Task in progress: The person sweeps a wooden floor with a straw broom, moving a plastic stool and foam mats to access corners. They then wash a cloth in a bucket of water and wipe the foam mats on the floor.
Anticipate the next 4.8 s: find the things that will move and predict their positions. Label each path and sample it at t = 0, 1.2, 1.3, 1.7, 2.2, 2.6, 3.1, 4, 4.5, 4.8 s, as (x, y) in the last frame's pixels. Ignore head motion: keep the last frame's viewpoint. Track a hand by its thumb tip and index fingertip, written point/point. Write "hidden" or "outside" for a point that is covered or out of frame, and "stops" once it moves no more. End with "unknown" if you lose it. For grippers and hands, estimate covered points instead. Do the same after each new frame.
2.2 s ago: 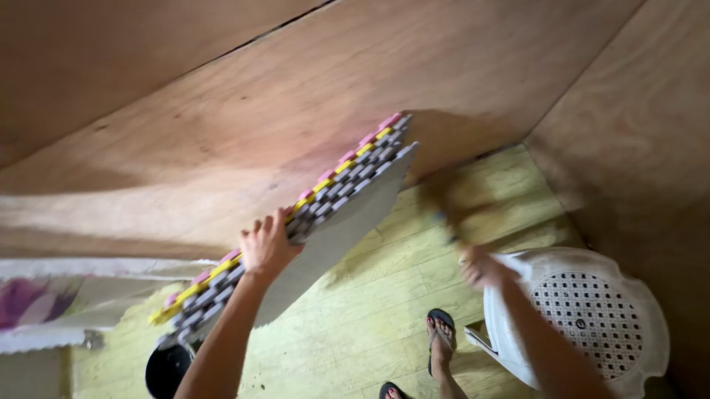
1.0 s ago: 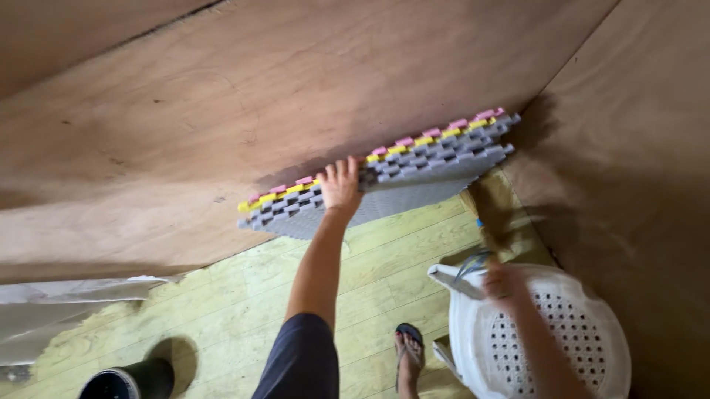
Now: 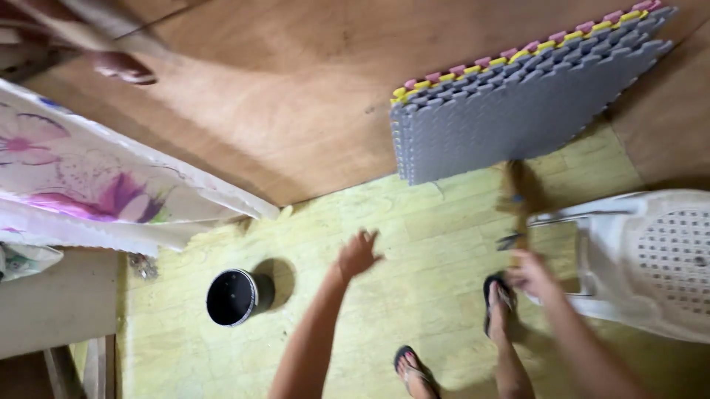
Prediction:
straw broom: (520, 216) (511, 243) (574, 223) (642, 157) (606, 151) (596, 146) (595, 157) outside outside (693, 213)
stack of interlocking foam mats: (510, 105) (510, 105) (510, 105) (512, 109) (496, 109) (505, 112) (476, 126) (510, 124) stops
white plastic stool: (655, 264) (655, 264) (655, 264) (655, 264) (655, 264) (655, 264) (655, 264) (658, 267) (668, 295) (580, 269)
left hand: (385, 261)/(377, 233) (434, 266)/(440, 250) (453, 256)/(459, 238) (482, 196)/(490, 173) (464, 120)/(464, 81) (456, 129)/(457, 94) (428, 127)/(437, 94) (560, 220)/(549, 236) (543, 257)/(556, 254) (484, 254)/(493, 258)
right hand: (507, 255)/(510, 254) (574, 303)/(571, 299) (633, 304)/(627, 287) (664, 253)/(664, 226) (590, 205)/(604, 202) (578, 190)/(586, 191) (589, 199)/(588, 202) outside outside outside

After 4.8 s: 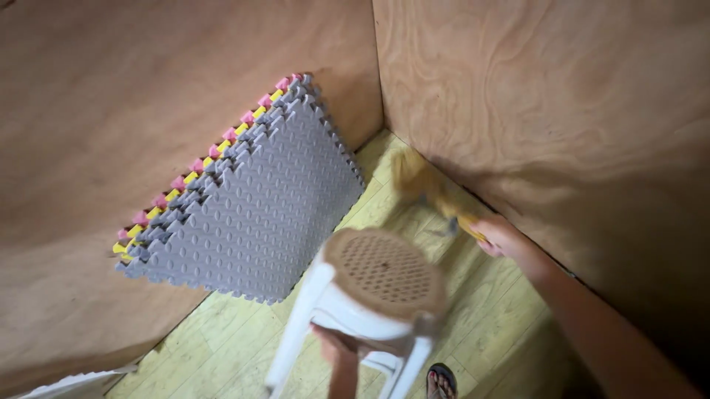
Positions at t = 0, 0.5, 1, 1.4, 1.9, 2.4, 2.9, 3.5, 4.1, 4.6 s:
straw broom: (442, 202) (449, 202) (418, 276) (541, 271) (534, 301) (479, 343) outside (538, 376) outside outside
white plastic stool: (372, 305) (286, 361) (314, 343) (389, 264) (432, 173) (384, 185) (400, 233) stops
left hand: (308, 324)/(327, 318) (217, 383)/(251, 380) (254, 347)/(281, 355) (341, 246)/(364, 259) (382, 188)/(385, 197) (394, 235)/(392, 242) (521, 371)/(521, 367) (614, 329)/(603, 324) (668, 348)/(664, 344) (688, 332)/(691, 337)
right hand: (473, 224)/(476, 231) (489, 238)/(489, 243) (554, 319)/(535, 307) (571, 323)/(563, 323) (544, 364)/(543, 359) (469, 397)/(459, 388) outside (515, 352)/(516, 360) outside outside/(705, 372)

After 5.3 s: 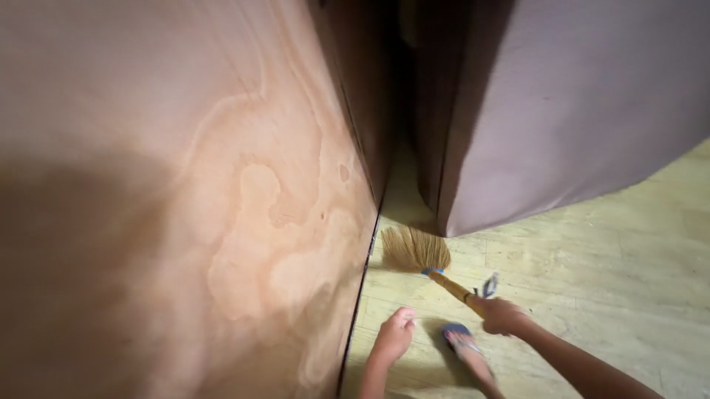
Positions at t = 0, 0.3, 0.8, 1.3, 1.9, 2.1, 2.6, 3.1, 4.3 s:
straw broom: (442, 280) (399, 264) (548, 326) (567, 294) outside outside (577, 283) outside outside
left hand: (415, 324)/(414, 317) (420, 347)/(420, 339) (465, 372)/(459, 362) (595, 379)/(587, 358) outside outside (648, 316)/(636, 302) (659, 263)/(645, 244) outside
right hand: (493, 325)/(472, 298) (457, 385)/(450, 339) (568, 369)/(569, 363) outside/(604, 366) outside outside (636, 329)/(621, 324) outside outside

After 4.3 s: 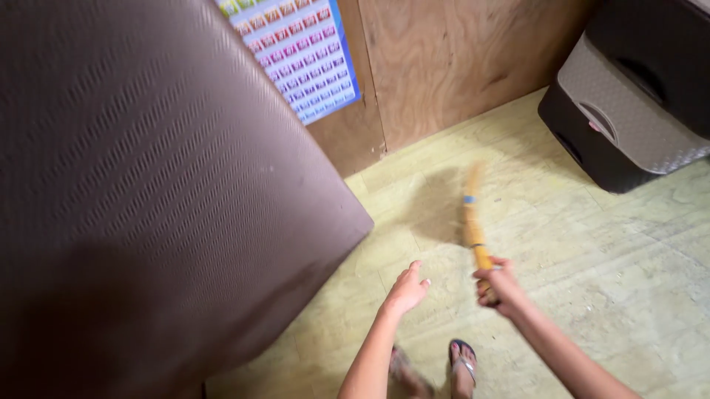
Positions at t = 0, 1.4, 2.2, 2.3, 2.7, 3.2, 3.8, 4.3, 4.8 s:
straw broom: (472, 222) (523, 162) outside hidden hidden hidden hidden hidden hidden
left hand: (427, 282)/(417, 262) (526, 198)/(536, 189) outside unknown
right hand: (475, 276)/(488, 261) (532, 207)/(541, 201) unknown

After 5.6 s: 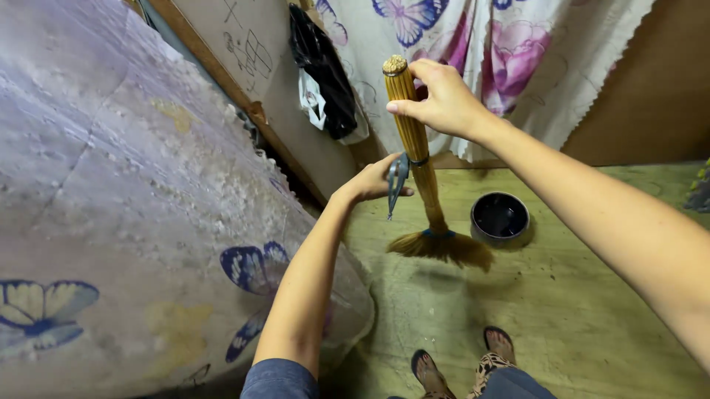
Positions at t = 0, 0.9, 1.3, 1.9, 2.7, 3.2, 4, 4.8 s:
straw broom: (428, 194) (498, 259) (578, 249) outside (646, 213) (584, 213) (672, 250) (613, 274)
black bucket: (499, 218) (499, 218) (499, 218) (499, 218) (492, 224) (488, 228) (500, 248) (444, 329)
left hand: (412, 192)/(406, 153) (529, 246)/(522, 228) (601, 274)/(617, 250) (576, 285)/(560, 264) (492, 248)/(475, 253) (480, 244)/(478, 247) (503, 273)/(500, 269) (461, 351)/(461, 348)
right hand: (391, 104)/(404, 79) (623, 191)/(588, 225) outside/(681, 266) outside (640, 264)/(650, 262) (615, 258)/(607, 261) (684, 319)/(687, 317) (609, 316)/(613, 316)

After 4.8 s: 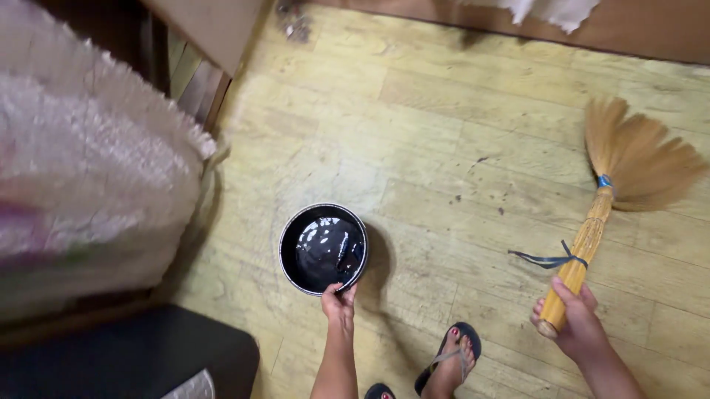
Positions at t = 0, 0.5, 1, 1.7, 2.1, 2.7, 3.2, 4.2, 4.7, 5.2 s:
straw broom: (593, 222) (476, 239) (441, 172) outside outside outside outside (688, 263) outside outside
black bucket: (324, 249) (305, 277) (300, 283) (300, 283) (300, 283) (300, 283) (300, 283) (300, 283) hidden hidden
left hand: (338, 281)/(340, 278) (316, 306)/(321, 302) (321, 302)/(326, 292) outside outside outside outside outside/(694, 385) outside outside
right hand: (555, 282)/(560, 282) (423, 284)/(433, 284) (496, 269)/(482, 278) outside outside outside outside outside outside outside

